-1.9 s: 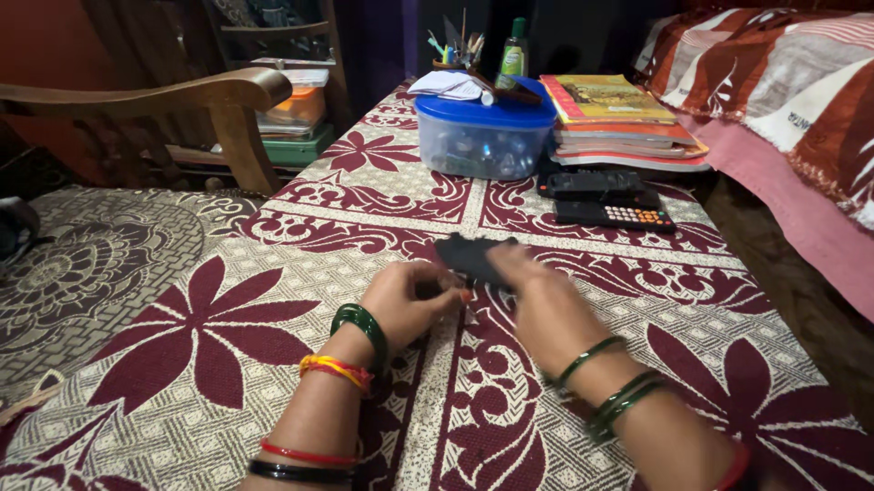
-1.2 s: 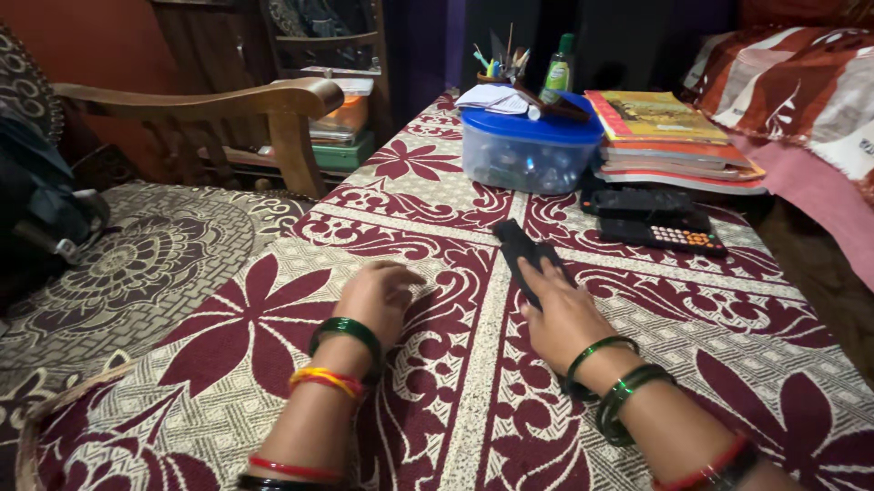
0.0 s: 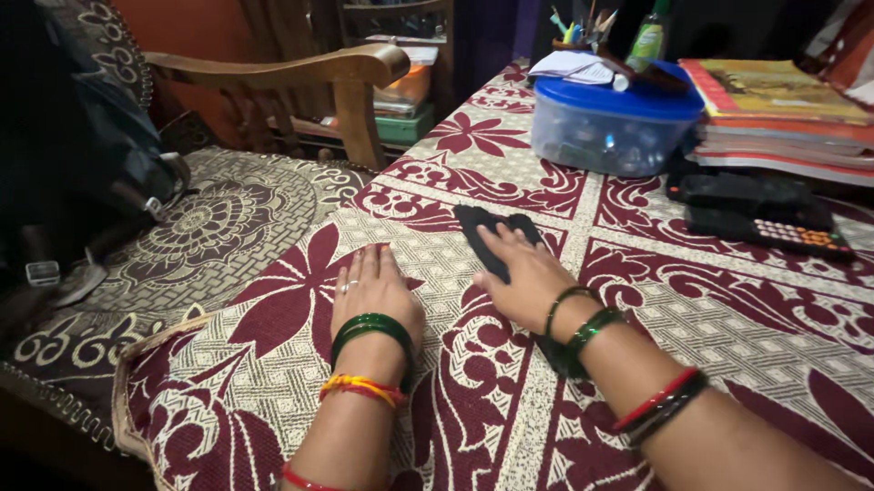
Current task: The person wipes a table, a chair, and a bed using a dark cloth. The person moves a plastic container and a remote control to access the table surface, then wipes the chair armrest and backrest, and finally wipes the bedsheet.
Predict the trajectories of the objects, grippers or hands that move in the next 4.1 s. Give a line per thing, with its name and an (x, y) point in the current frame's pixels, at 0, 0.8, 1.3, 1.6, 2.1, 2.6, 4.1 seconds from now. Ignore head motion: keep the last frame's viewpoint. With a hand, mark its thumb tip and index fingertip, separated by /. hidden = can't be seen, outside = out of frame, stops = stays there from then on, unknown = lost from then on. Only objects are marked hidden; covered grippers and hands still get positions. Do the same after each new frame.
dark wiping cloth: (492, 235) (348, 246) (366, 206) (294, 247) (291, 243) (308, 257) (377, 325)
left hand: (396, 280)/(379, 243) (314, 271)/(296, 240) (287, 270)/(263, 246) (285, 271)/(259, 259) (282, 281)/(264, 269) (275, 274)/(266, 253) (291, 280)/(275, 290)
right hand: (487, 271)/(477, 220) (399, 263)/(355, 229) (392, 227)/(368, 196) (350, 261)/(303, 231) (345, 270)/(309, 239) (380, 280)/(323, 240) (407, 414)/(351, 342)

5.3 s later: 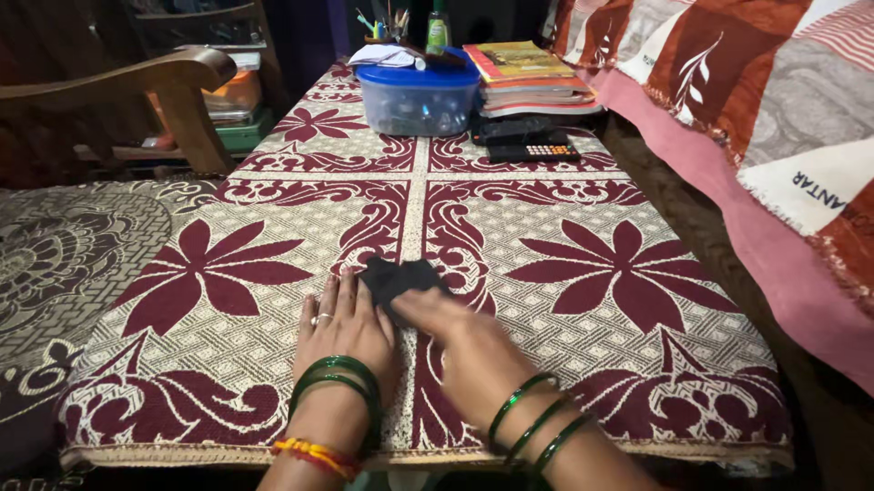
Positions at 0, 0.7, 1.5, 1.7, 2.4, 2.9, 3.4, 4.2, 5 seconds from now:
dark wiping cloth: (399, 282) (543, 272) (571, 280) (668, 281) (376, 240) (284, 266) (215, 278) outside outside
left hand: (382, 306)/(360, 270) (424, 318)/(405, 264) (481, 326)/(471, 271) (479, 324)/(464, 273) (237, 332)/(216, 294) (177, 343)/(152, 311) (103, 392)/(114, 327) outside outside
right hand: (468, 337)/(410, 299) (587, 344)/(539, 282) (601, 340)/(563, 285) (681, 315)/(673, 278) (431, 283)/(386, 235) (319, 300)/(288, 253) (285, 311)/(213, 276) outside outside

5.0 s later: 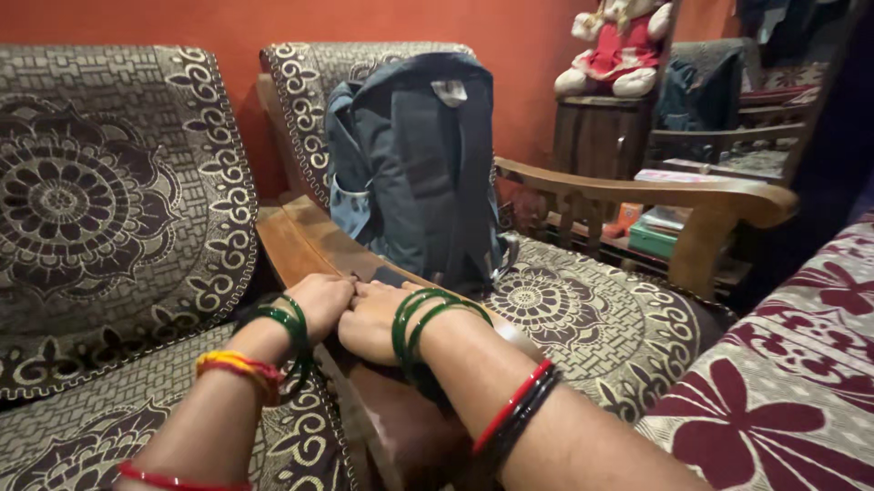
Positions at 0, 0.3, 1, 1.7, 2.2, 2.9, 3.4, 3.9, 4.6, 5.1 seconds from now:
dark wiping cloth: (388, 280) (381, 274) (371, 272) (352, 259) (314, 232) (318, 230) (367, 280) (345, 333) (130, 97) (41, 73)
left hand: (345, 297)/(348, 295) (343, 294)/(346, 288) (345, 296)/(339, 275) (335, 280)/(326, 260) (302, 251)/(287, 242) (305, 250)/(293, 242) (359, 311)/(348, 299) (338, 331)/(338, 349) (115, 115)/(127, 103) outside
right hand: (351, 322)/(342, 301) (353, 324)/(344, 307) (353, 315)/(348, 287) (335, 299)/(335, 271) (303, 269)/(300, 243) (306, 269)/(304, 241) (344, 333)/(344, 298) (352, 315)/(352, 316) (127, 69)/(115, 52) (89, 53)/(42, 32)

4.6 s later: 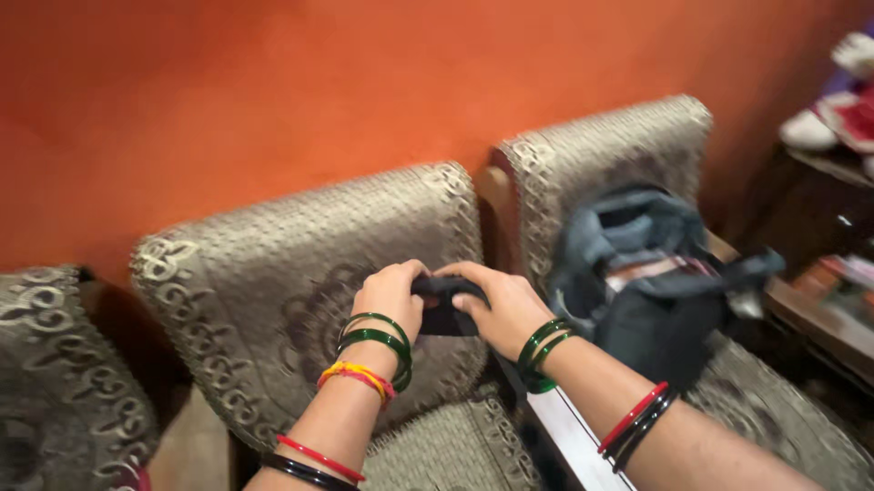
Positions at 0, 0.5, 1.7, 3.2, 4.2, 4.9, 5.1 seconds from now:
dark wiping cloth: (444, 303) (353, 236) (295, 254) (281, 235) (270, 239) (360, 227) (427, 220)
left hand: (419, 300)/(425, 281) (292, 266)/(306, 229) (223, 287)/(228, 273) (265, 315)/(228, 254) (273, 317)/(232, 246) (357, 293)/(331, 239) (345, 294)/(320, 241)
right hand: (460, 300)/(446, 274) (398, 230)/(361, 206) (287, 284)/(247, 247) (273, 256)/(269, 241) (265, 257)/(262, 244) (380, 244)/(370, 231) (446, 231)/(434, 219)

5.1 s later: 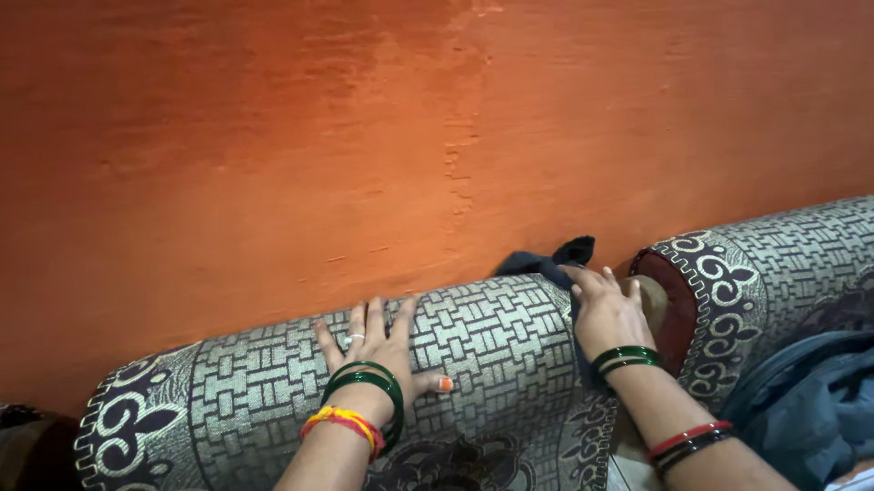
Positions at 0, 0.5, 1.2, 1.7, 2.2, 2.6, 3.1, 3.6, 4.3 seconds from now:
dark wiping cloth: (556, 270) (375, 300) (297, 343) (574, 394) outside hidden hidden hidden hidden
left hand: (452, 389)/(411, 298) (333, 396)/(284, 308) (273, 388)/(255, 328) (532, 406)/(545, 349) outside unknown
right hand: (586, 291)/(564, 268) (363, 329)/(342, 300) (316, 382)/(286, 350) (627, 418)/(584, 364) outside unknown

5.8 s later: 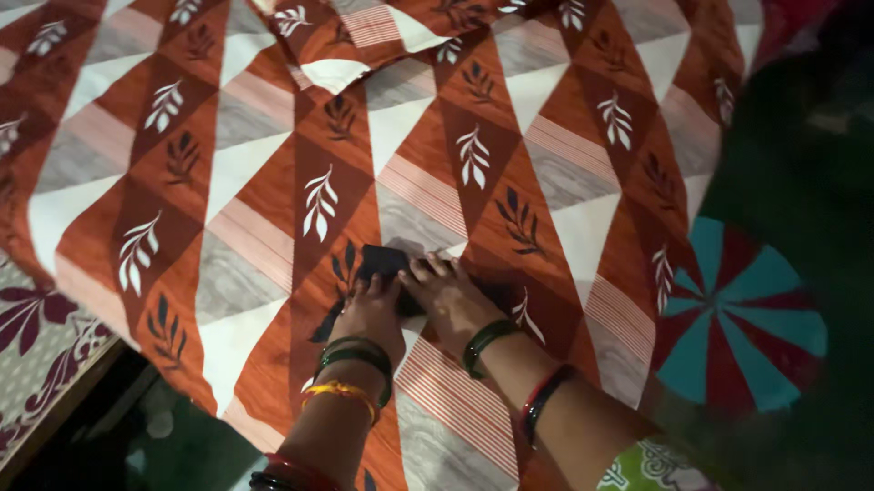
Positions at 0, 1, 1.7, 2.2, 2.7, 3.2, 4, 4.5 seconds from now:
dark wiping cloth: (391, 276) (376, 300) (308, 446) (287, 373) (285, 317) (227, 288) (98, 231) (33, 195)
left hand: (389, 316)/(396, 274) (404, 337)/(379, 296) outside/(287, 456) (302, 480)/(251, 452) (267, 392)/(222, 386) (259, 337)/(199, 328) (113, 249)/(61, 234) (45, 216)/outside
right hand: (432, 317)/(404, 269) (424, 313)/(391, 283) (324, 449)/(282, 436) (333, 338)/(277, 343) (305, 308)/(262, 286) (283, 319)/(230, 296) (108, 242)/(76, 196) (44, 193)/(0, 160)

